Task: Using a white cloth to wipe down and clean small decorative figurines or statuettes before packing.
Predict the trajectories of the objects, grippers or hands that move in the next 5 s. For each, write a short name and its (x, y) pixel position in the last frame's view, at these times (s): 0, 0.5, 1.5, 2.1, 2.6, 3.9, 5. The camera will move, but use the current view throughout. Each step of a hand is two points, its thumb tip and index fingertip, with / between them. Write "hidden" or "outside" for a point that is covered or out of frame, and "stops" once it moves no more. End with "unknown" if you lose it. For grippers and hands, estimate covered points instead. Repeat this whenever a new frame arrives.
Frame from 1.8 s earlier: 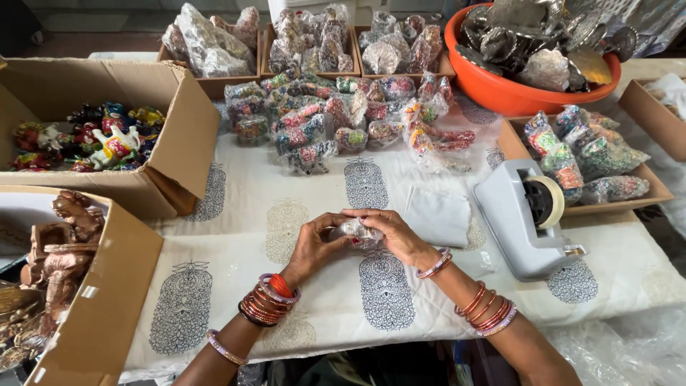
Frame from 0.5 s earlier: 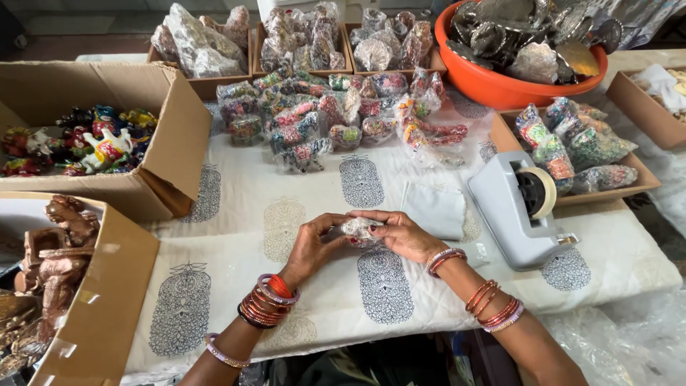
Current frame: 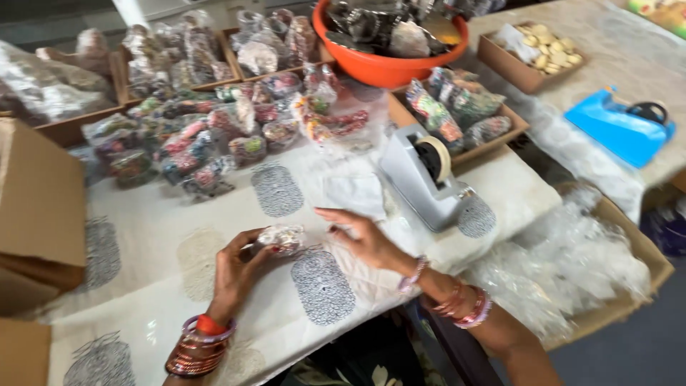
right hand: (330, 231)/(321, 209) (476, 188)/(471, 187) (472, 210)/(467, 216) (455, 238)/(452, 242) (327, 237)/(320, 235) (287, 229)/(285, 232) (295, 241)/(295, 240)

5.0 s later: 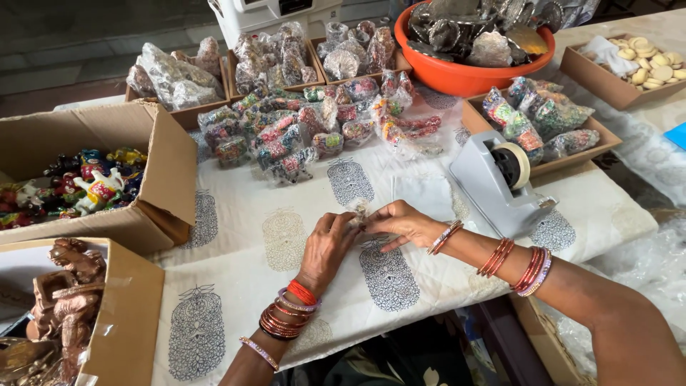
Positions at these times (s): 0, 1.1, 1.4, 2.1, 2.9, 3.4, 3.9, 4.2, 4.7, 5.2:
small colorful plastic-wrapped figurine: (357, 218) (355, 217) (357, 215) (363, 218) (359, 217) (348, 222) (340, 212) (340, 199) (338, 193) (349, 147)
left hand: (355, 230)/(350, 213) (353, 230)/(346, 212) (355, 232)/(353, 214) (352, 240)/(362, 221) (354, 234)/(355, 218) (346, 227)/(338, 214) (316, 207)/(328, 206) (301, 204)/(317, 207) (300, 203)/(313, 207) (315, 187)/(320, 190)
right hand: (366, 228)/(365, 228) (363, 221)/(360, 227) (361, 219)/(360, 230) (379, 232)/(374, 236) (368, 227)/(371, 234) (365, 236)/(363, 234) (357, 227)/(346, 190) (356, 208)/(343, 201) (348, 207)/(343, 197) (361, 157)/(354, 131)

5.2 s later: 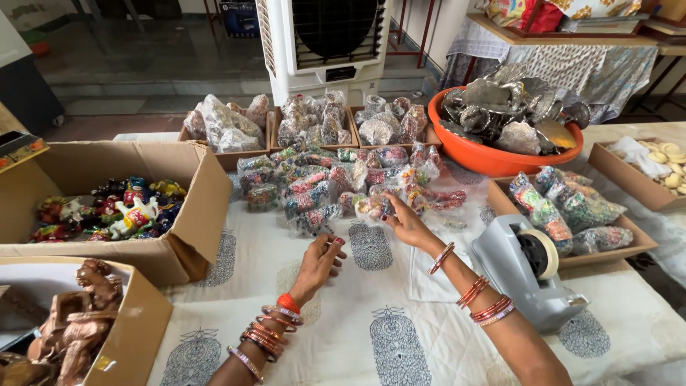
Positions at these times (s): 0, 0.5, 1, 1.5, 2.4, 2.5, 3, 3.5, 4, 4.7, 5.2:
small colorful plastic-wrapped figurine: (374, 207) (365, 203) (362, 202) (356, 200) (351, 199) (352, 199) (354, 199) (354, 197) (354, 199) stops
left hand: (337, 242)/(341, 244) (366, 230)/(362, 226) (366, 236)/(365, 227) (362, 238)/(362, 230) (363, 238)/(364, 231) stops
right hand: (385, 218)/(381, 192) (382, 214)/(371, 189) (382, 214)/(370, 188) (367, 219)/(362, 185) (361, 212)/(365, 192) (361, 212)/(365, 191) (363, 213)/(367, 191) (361, 211)/(366, 189) (362, 213)/(369, 195) (336, 175)/(327, 158) (349, 168)/(339, 162)

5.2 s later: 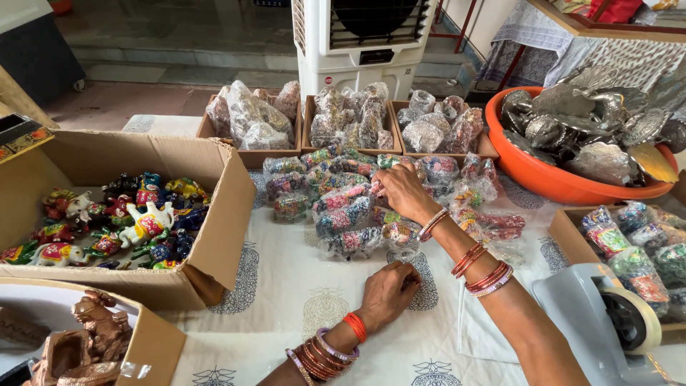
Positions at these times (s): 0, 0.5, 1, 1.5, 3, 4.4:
copper-colored statuette: outside outside outside outside outside (353, 282)
left hand: (416, 284)/(416, 278) (420, 286)/(419, 279) (400, 327)/(407, 310) (36, 365)/(15, 344) (19, 355)/(1, 343) (341, 268)/(365, 269)
right hand: (392, 189)/(381, 180) (392, 185)/(386, 184) (405, 184)/(397, 174) (366, 196)/(353, 167) (367, 303)/(351, 291) (427, 339)/(419, 296)

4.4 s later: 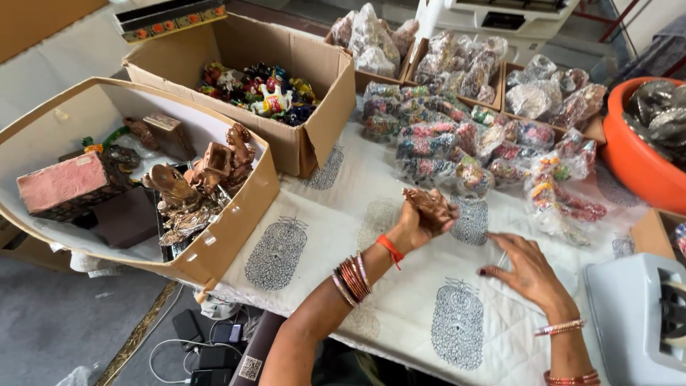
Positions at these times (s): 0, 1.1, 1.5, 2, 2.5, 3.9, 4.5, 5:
white cloth: (531, 295) (512, 234) (525, 236) (465, 207) (447, 199) (513, 196) (458, 195) (460, 198)
copper-colored statuette: (429, 206) (454, 229) (451, 229) hidden hidden (447, 212) (431, 219) (430, 225)
left hand: (422, 190)/(445, 199) (460, 208)/(469, 214) (452, 208)/(461, 211) (436, 202)/(459, 206) (419, 177)/(441, 186) (430, 187)/(448, 192) (436, 190)/(455, 200) (435, 196)/(456, 205)
right hand: (481, 274)/(489, 239) (526, 236)/(523, 223) (572, 239)/(568, 233) (447, 239)/(449, 206) (432, 231)/(436, 201) (508, 218)/(520, 194) (455, 238)/(450, 208) (449, 238)/(450, 208)

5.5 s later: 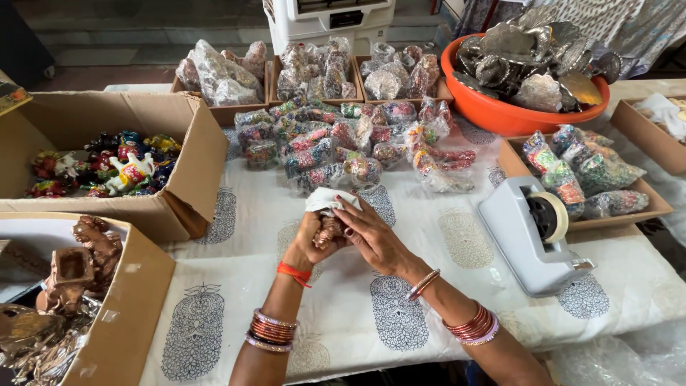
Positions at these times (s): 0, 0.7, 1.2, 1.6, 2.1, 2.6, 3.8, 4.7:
white cloth: (328, 200) (351, 202) (374, 210) (356, 192) (353, 185) (342, 192) (350, 207) (354, 211)
copper-colored statuette: (327, 231) (382, 205) (338, 195) hidden hidden hidden (334, 187) (339, 185)
left hand: (322, 199)/(348, 202) (385, 221)/(380, 191) (333, 192)/(347, 195) (353, 208)/(353, 191) (345, 199)/(353, 185) (324, 195)/(330, 184) (325, 198)/(324, 179) (334, 200)/(333, 180)
right hand: (347, 234)/(335, 207) (380, 205)/(370, 206) (395, 197)/(378, 197) (353, 227)/(348, 195) (357, 225)/(348, 193) (348, 232)/(340, 199) (358, 229)/(346, 214) (364, 229)/(356, 214)

